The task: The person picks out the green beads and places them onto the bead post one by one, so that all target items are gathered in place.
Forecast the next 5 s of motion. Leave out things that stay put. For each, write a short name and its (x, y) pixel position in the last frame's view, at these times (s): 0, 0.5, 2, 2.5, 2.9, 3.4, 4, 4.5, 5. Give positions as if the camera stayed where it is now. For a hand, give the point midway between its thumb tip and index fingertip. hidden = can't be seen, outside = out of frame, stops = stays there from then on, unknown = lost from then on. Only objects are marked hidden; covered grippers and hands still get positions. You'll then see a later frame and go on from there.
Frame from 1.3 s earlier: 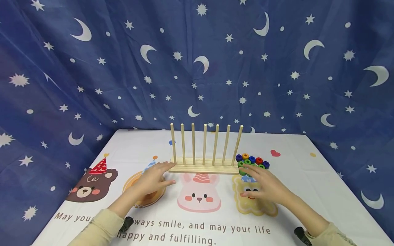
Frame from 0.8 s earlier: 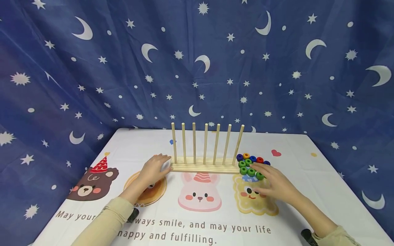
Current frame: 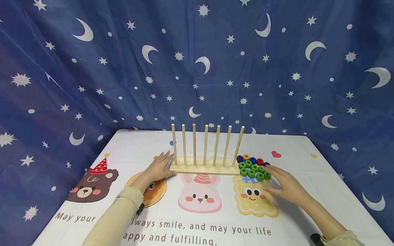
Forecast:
green bead: (267, 176) (267, 176) (268, 174) (268, 174) (269, 175) (270, 175) (269, 174) (260, 174) (247, 174)
right hand: (262, 178) (270, 180) (267, 176) (267, 176) (269, 177) (269, 177) (268, 176) (259, 176) (246, 176)

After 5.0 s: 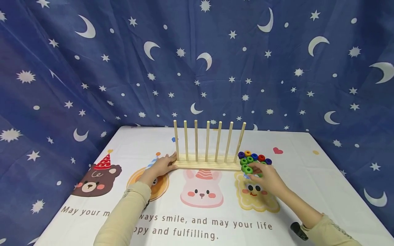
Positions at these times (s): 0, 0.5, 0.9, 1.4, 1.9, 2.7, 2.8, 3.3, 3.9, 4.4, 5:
green bead: (248, 170) (238, 169) (230, 167) (218, 161) (210, 153) (196, 137) (193, 135) (186, 124) (184, 116) (186, 118) (187, 159)
right hand: (247, 172) (236, 169) (227, 167) (216, 161) (208, 154) (195, 137) (192, 135) (185, 124) (183, 116) (183, 119) (186, 114)

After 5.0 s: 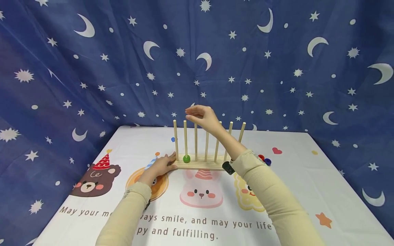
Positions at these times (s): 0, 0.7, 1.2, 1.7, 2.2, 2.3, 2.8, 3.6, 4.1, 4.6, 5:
right hand: (186, 114) (203, 124) (214, 135) (227, 143) (244, 153) (247, 156) (258, 164) (262, 170) (262, 173) stops

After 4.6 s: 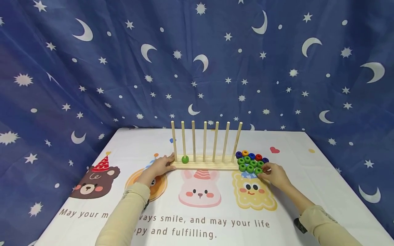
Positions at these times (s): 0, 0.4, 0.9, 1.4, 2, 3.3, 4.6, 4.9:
green bead: (258, 171) (258, 171) (257, 171) (256, 174) (242, 173) (211, 158) (189, 129) (187, 121)
right hand: (259, 172) (259, 172) (258, 172) (255, 175) (241, 174) (210, 159) (188, 129) (186, 122)

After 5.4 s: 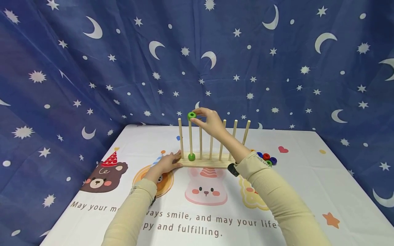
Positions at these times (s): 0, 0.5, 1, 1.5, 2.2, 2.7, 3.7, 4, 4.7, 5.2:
green bead: (191, 116) (190, 117) (191, 153) stops
right hand: (190, 117) (189, 117) (191, 117) (195, 121) (211, 132) (230, 139) (267, 157) (270, 160) (266, 163) (267, 165)

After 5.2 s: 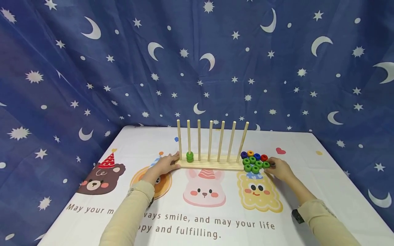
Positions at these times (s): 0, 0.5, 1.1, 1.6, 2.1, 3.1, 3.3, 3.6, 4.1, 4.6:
green bead: (266, 165) (267, 165) (267, 164) (263, 162) (260, 160) (243, 153) (239, 151) (231, 149) (218, 144) (207, 136)
right hand: (265, 166) (266, 166) (266, 165) (263, 163) (258, 161) (242, 153) (238, 150) (229, 149) (217, 144) (206, 136)

